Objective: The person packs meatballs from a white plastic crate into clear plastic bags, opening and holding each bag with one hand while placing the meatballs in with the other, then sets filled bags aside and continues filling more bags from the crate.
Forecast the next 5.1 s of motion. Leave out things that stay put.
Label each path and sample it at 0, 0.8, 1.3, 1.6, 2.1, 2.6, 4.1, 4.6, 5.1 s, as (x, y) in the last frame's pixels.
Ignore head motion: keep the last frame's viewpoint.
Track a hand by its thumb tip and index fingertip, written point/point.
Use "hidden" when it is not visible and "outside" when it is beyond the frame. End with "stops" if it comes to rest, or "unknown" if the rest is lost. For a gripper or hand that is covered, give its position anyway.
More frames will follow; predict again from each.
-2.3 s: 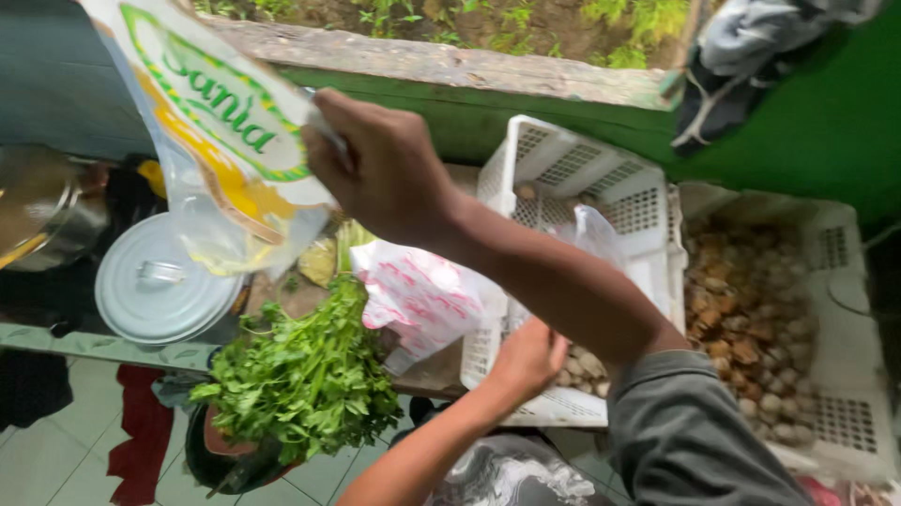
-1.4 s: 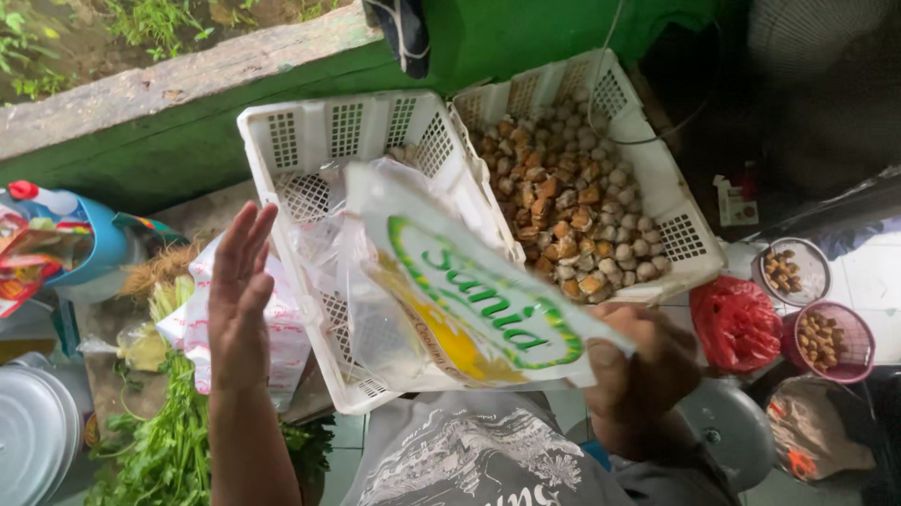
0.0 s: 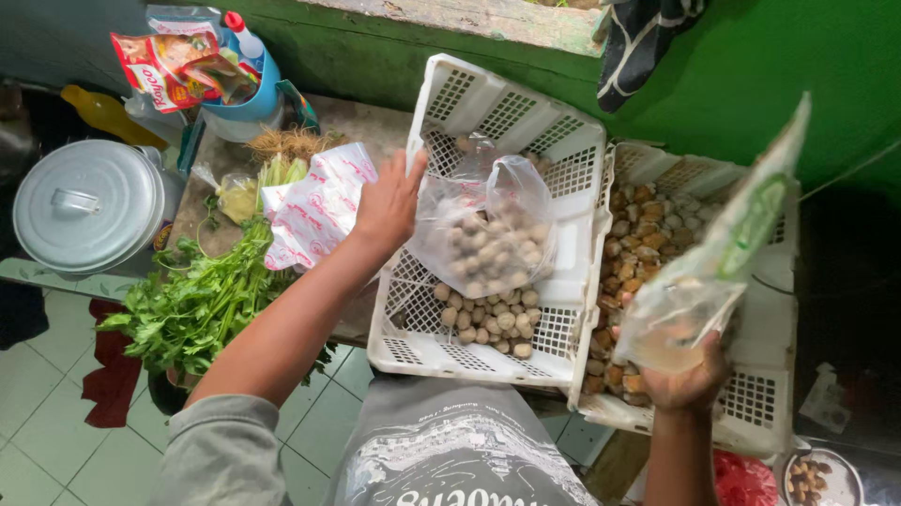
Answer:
Sania cooking oil pouch: (711, 267) (719, 225) (684, 199) (663, 194) (673, 184) (693, 232) (308, 95) stops
clear bag filled with meatballs: (481, 232) (532, 230) (507, 242) (503, 246) (511, 245) (529, 227) (512, 240) (545, 228) (603, 269)
left hand: (409, 206)/(416, 151) (491, 243)/(510, 218) (486, 253)/(493, 200) (486, 249)/(496, 194) (482, 234)/(495, 185) (479, 240)/(494, 192) (464, 276)/(474, 233) (571, 145)/(588, 131) (590, 212)/(574, 255)
right hand: (712, 339)/(690, 281) (776, 318)/(784, 273) (768, 277)/(805, 226) (746, 264)/(794, 217) (744, 258)/(854, 193) (746, 312)/(731, 276) (450, 92)/(462, 64) (639, 206)/(627, 203) (763, 235)/(714, 269)

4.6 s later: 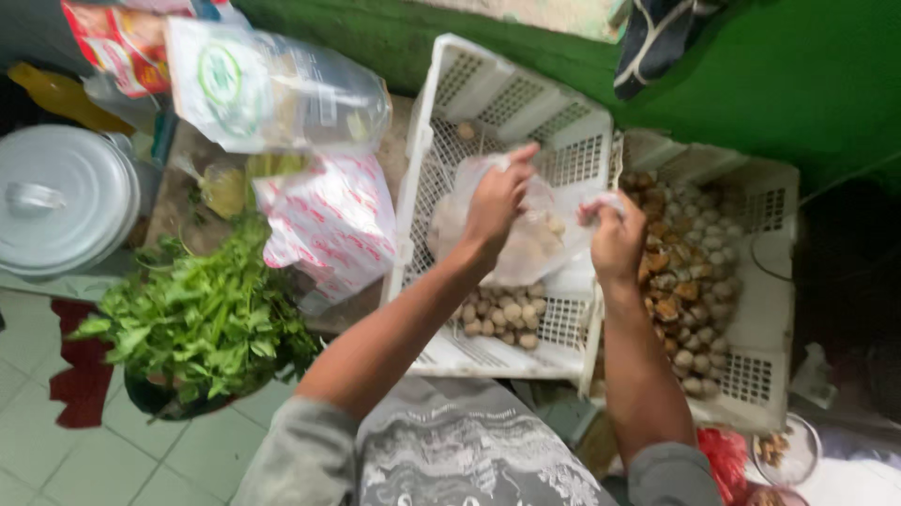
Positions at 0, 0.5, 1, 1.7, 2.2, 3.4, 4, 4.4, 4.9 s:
clear bag filled with meatballs: (514, 225) (573, 273) (439, 403) outside (472, 494) (356, 394) (301, 401) stops
left hand: (534, 158)/(550, 142) (552, 220)/(539, 259) outside outside outside (334, 434)/(347, 440) (309, 382)/(313, 387) (299, 396)/(293, 396) (297, 336)/(314, 329)
right hand: (600, 204)/(589, 201) (699, 242)/(660, 271) outside outside outside (336, 505)/(328, 474) unknown

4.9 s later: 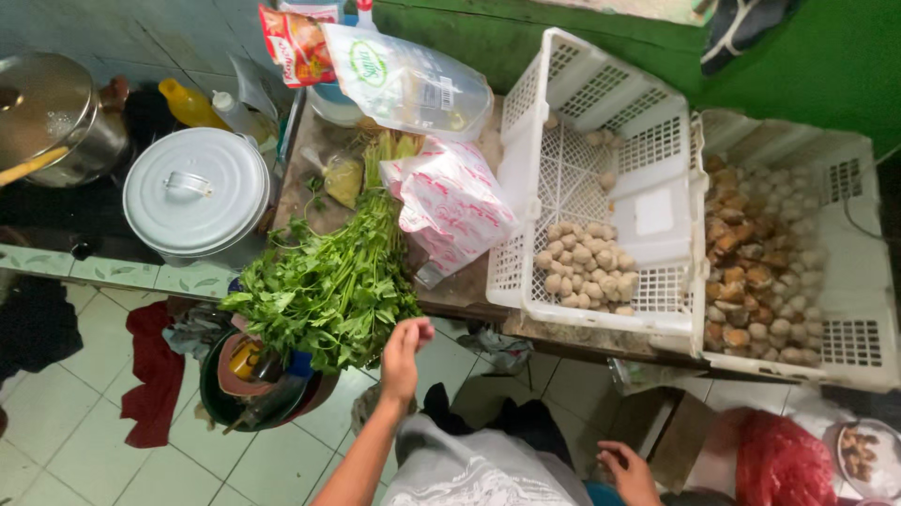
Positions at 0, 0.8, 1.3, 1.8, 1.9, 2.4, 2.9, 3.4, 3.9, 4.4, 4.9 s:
clear plastic bag with pink print: hidden (455, 203) (437, 191) (438, 174) (441, 167) (544, 172) (639, 249) (610, 259) (595, 228) (642, 234) (628, 217)
stack of pink-printed plastic bags: (450, 204) (461, 205) (438, 193) (432, 166) (436, 163) (435, 196) (456, 189) stops
left hand: (412, 329)/(424, 324) (428, 211)/(424, 219) (436, 221)/(403, 214) (477, 216)/(424, 175) (479, 207)/(432, 172) (452, 223)/(446, 191) (454, 210)/(433, 158) (606, 214)/(621, 199) (593, 175)/(591, 172) (510, 196)/(527, 173) (594, 204)/(597, 199)
right hand: (597, 441)/(592, 436) (582, 282)/(570, 271) (457, 203)/(463, 201) (462, 193)/(460, 187) (466, 198)/(469, 191) (642, 175)/(643, 175) (747, 255)/(740, 233) (686, 230)/(671, 219) (655, 219)/(660, 200) (726, 203)/(709, 185) (682, 229)/(727, 172)

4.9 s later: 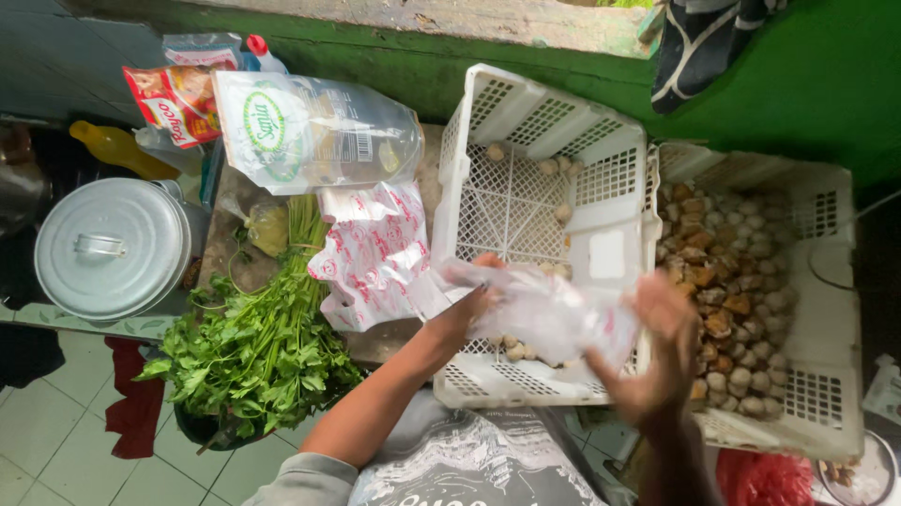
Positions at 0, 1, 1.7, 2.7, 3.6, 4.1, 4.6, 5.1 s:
clear plastic bag with pink print: (535, 309) (528, 306) (549, 324) (511, 278) (517, 280) (520, 259) (511, 260) (512, 258)
left hand: (508, 283)/(512, 276) (523, 289)/(526, 293) (526, 298)/(530, 272) (495, 296)/(500, 280) (488, 290)/(487, 272) (507, 292)/(502, 293) (502, 290)/(499, 302) (507, 295)/(507, 307)
right hand: (589, 329)/(626, 283) (596, 309)/(601, 299) (627, 304)/(638, 281) (549, 318)/(557, 297) (586, 277)/(574, 272) (571, 291)/(571, 274) (592, 297)/(587, 279) (556, 302)/(553, 285)

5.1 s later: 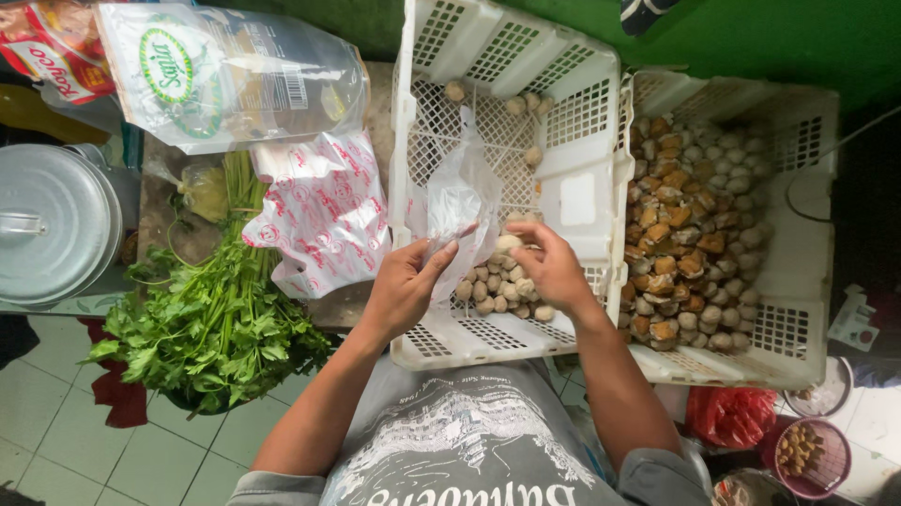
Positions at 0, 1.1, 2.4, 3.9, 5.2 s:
left hand: (453, 250)/(456, 263) (438, 268)/(438, 272) (443, 269)/(439, 285) (419, 254)/(420, 272) (420, 252)/(425, 267)
right hand: (515, 253)/(512, 235) (540, 264)/(538, 256) (485, 231)/(478, 247) (523, 267)/(523, 244) (508, 239)/(506, 223)

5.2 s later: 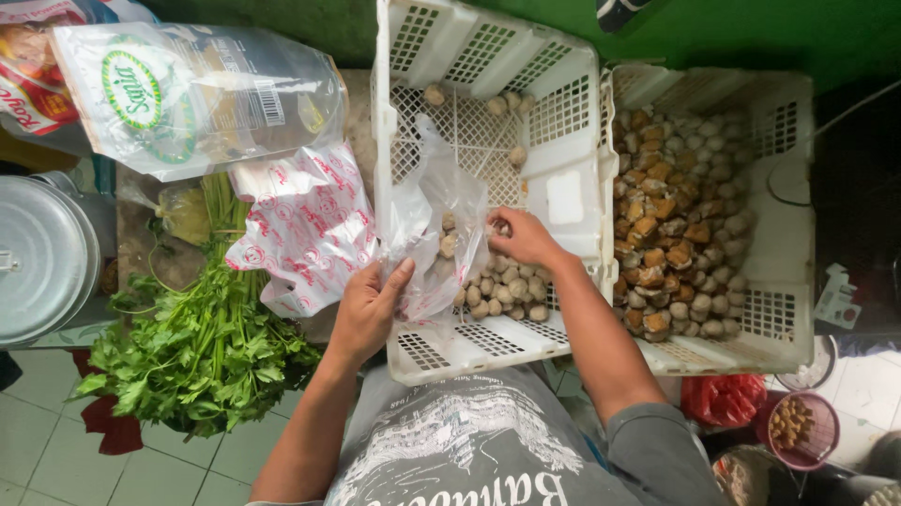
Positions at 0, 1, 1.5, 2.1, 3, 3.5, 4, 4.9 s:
clear plastic bag with pink print: (434, 228) (433, 232) (433, 233) (429, 240) (485, 171) (494, 192) (492, 192) (485, 195)
left hand: (408, 266)/(414, 280) (401, 267)/(408, 283) (400, 265)/(409, 281) (405, 267)/(416, 276) (422, 188)/(428, 162) (454, 221)/(463, 194) stops
right hand: (496, 242)/(493, 225) (497, 242)/(504, 223) (501, 221)/(497, 203) (491, 240)/(476, 212) (560, 190)/(540, 182) (517, 301)/(520, 275) (536, 246)/(531, 220) (548, 271)/(543, 255)

